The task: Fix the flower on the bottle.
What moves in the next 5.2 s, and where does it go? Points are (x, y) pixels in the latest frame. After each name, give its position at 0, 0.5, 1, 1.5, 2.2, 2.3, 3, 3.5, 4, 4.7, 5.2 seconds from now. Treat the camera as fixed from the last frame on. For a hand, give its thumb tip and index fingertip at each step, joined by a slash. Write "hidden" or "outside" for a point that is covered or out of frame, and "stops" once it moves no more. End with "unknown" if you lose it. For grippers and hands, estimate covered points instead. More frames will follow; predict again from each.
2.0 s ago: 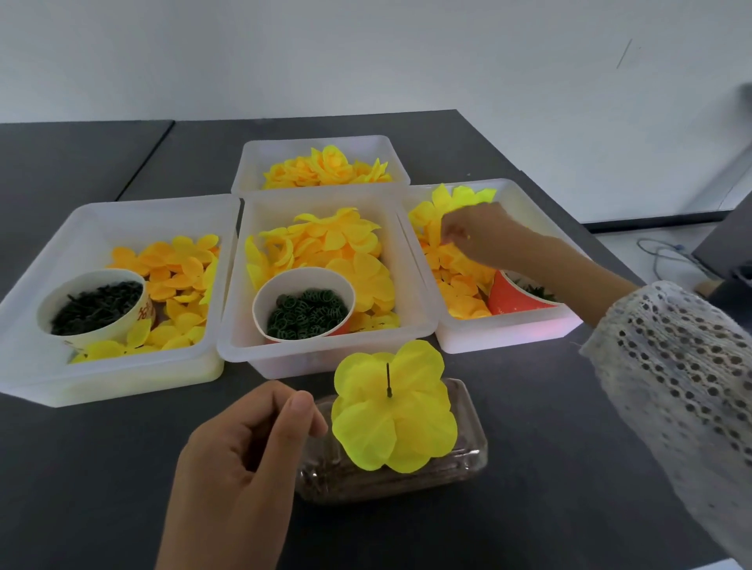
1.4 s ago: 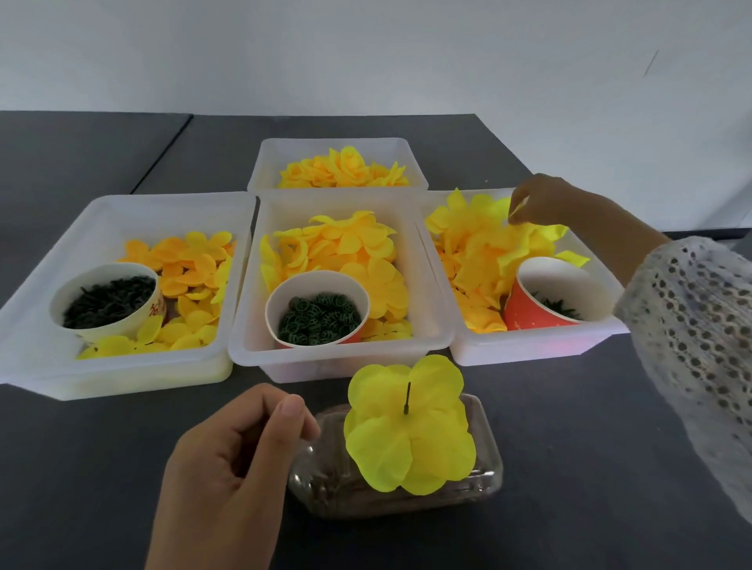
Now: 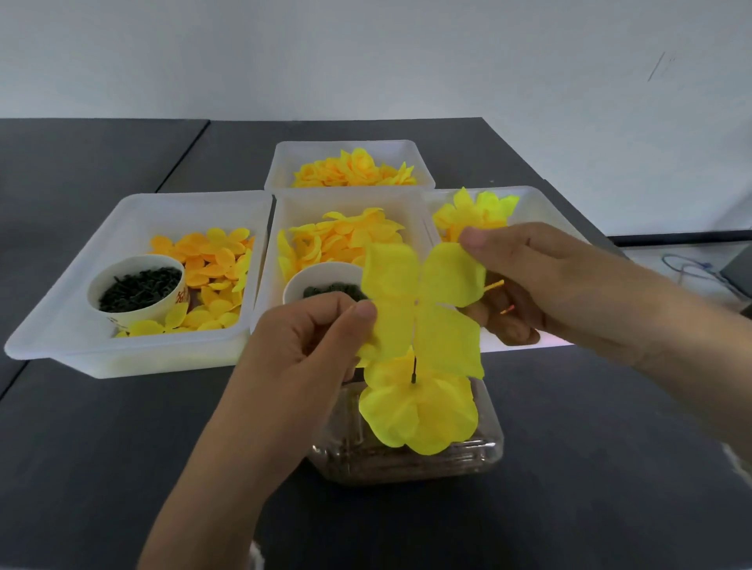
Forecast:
yellow four-petal fabric layer: (421, 306) (418, 354) (418, 363) (415, 376) (411, 384) (413, 385) (413, 385) hidden hidden hidden hidden
yellow four-petal fabric layer: hidden (361, 332) (361, 332) (361, 332) (361, 332) (361, 332) (394, 231) (414, 344) (416, 333) (414, 376) (413, 381)
left hand: (381, 295)/(357, 354) (378, 348)/(357, 402) (372, 352)/(351, 397) (379, 366)/(360, 409) (290, 332)/(322, 396) (279, 301)/(325, 384) (334, 235)/(317, 293) (380, 309)/(341, 354) (361, 299)/(342, 339) (378, 338)/(347, 373) (385, 350)/(357, 383)
right hand: (458, 231)/(456, 304) (443, 315)/(474, 356) (460, 326)/(485, 371) (445, 342)/(479, 385) (449, 366)/(465, 395) (458, 349)/(471, 379) (504, 236)/(461, 278) (453, 321)/(468, 369) (464, 313)/(494, 365) (454, 372)/(467, 418) (441, 384)/(468, 429)

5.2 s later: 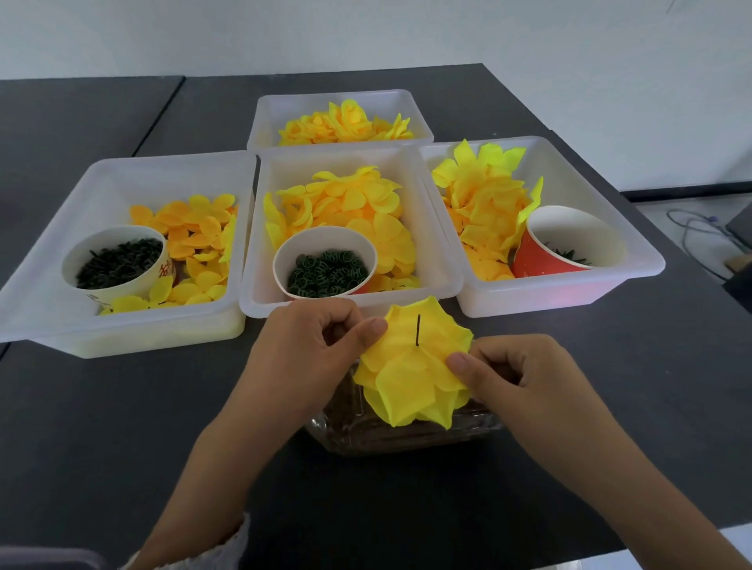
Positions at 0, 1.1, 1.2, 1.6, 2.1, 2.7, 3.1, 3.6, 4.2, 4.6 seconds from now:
yellow four-petal fabric layer: hidden hidden hidden hidden (505, 188) (446, 233) (418, 299) (408, 315) (419, 312) (419, 318)
left hand: (385, 319)/(356, 355) (281, 239)/(302, 273) (282, 235)/(308, 261) (288, 249)/(314, 270) (302, 246)/(329, 276) (409, 238)/(369, 299) (372, 259)/(341, 305) (380, 246)/(336, 302) (370, 251)/(342, 303) (372, 253)/(338, 301)
right hand: (447, 353)/(476, 399) (617, 134)/(602, 170) (595, 111)/(581, 125) (493, 214)/(519, 206) (519, 153)/(503, 150) (452, 165)/(440, 138) (462, 282)/(497, 343) (444, 348)/(457, 408) (461, 339)/(462, 411) (465, 353)/(468, 429)

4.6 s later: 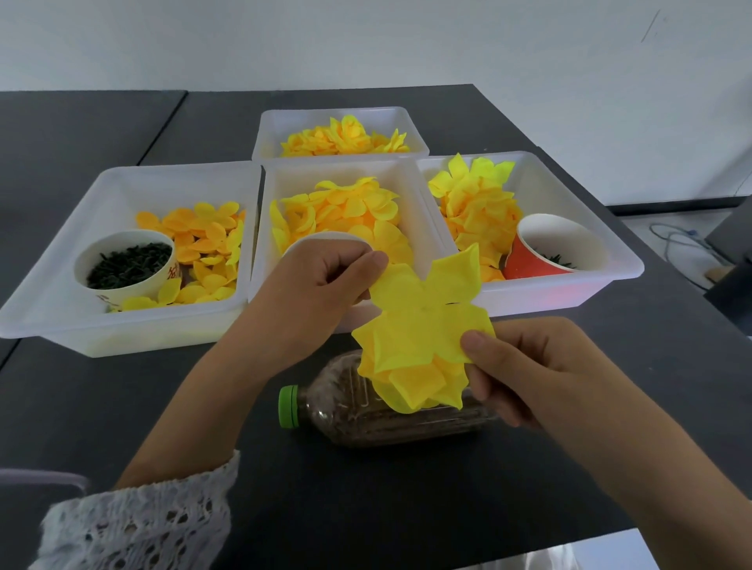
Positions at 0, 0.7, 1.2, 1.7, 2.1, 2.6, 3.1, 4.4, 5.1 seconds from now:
yellow four-petal fabric layer: (423, 308) (424, 318) (420, 330) (419, 342) (419, 342) (419, 341) (419, 345) (428, 349) (428, 349)
left hand: (379, 252)/(347, 296) (380, 265)/(344, 308) (375, 275)/(344, 314) (379, 287)/(358, 327) (385, 291)/(362, 328) (388, 299)/(366, 329) (387, 301)/(365, 330) (449, 362)/(433, 337) (447, 362)/(433, 340)
right hand: (467, 333)/(469, 403) (454, 339)/(467, 407) (465, 342)/(463, 398) (446, 362)/(471, 424) (442, 365)/(457, 423) (439, 363)/(453, 423) (446, 365)/(461, 426) (503, 256)/(535, 264) (544, 250)/(540, 256)

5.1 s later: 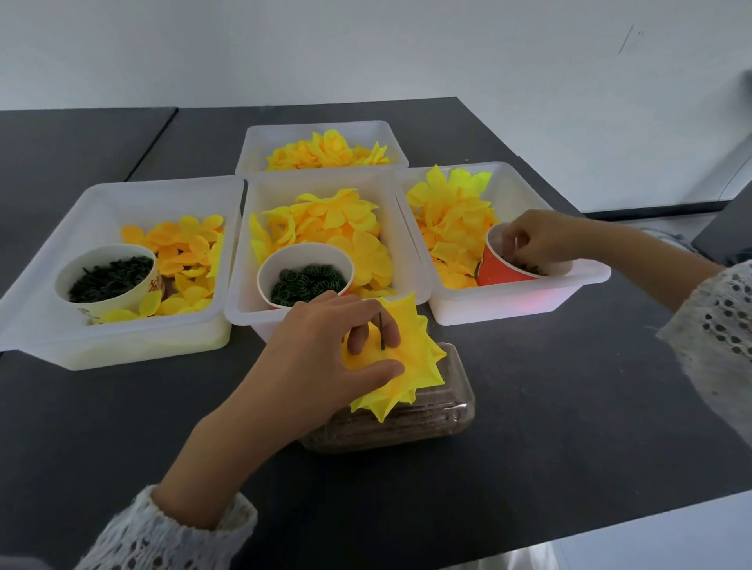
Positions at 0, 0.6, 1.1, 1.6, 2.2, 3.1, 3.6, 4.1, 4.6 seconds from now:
green star-shaped plastic calyx: hidden hidden hidden hidden (362, 279) (378, 334) (375, 338) (375, 348) (378, 359)
left hand: (409, 366)/(395, 345) (407, 366)/(391, 346) (407, 363)/(392, 344) (407, 364)/(394, 344) (408, 365)/(398, 343) (407, 361)/(394, 347) (405, 362)/(384, 347) (408, 379)/(382, 329) (403, 385)/(377, 339)
right hand: (516, 257)/(512, 262) (539, 242)/(537, 243) (513, 263)/(500, 263) (524, 241)/(517, 257) (376, 274)/(373, 272) (387, 321)/(371, 306) (372, 296)/(380, 306) (368, 349)/(378, 346) (367, 360)/(379, 359)

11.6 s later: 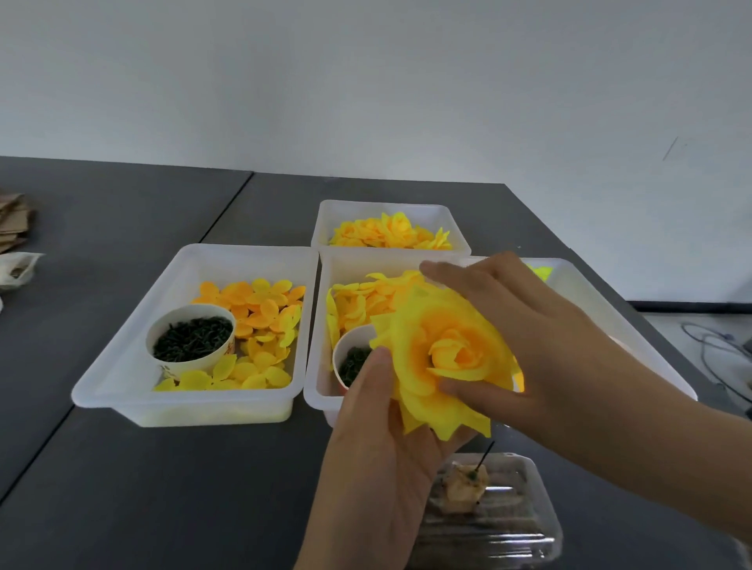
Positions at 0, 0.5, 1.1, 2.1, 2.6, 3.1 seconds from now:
yellow fabric flower: (444, 355) (443, 362) (443, 375) (426, 371) (418, 369) (428, 373)
left hand: (407, 369)/(427, 333) (452, 394)/(441, 322) (443, 366)/(420, 315) unknown
right hand: (429, 391)/(415, 277) (436, 381)/(438, 342) (438, 407)/(449, 345) (410, 431)/(430, 322) (424, 392)/(421, 341) (426, 401)/(416, 360)

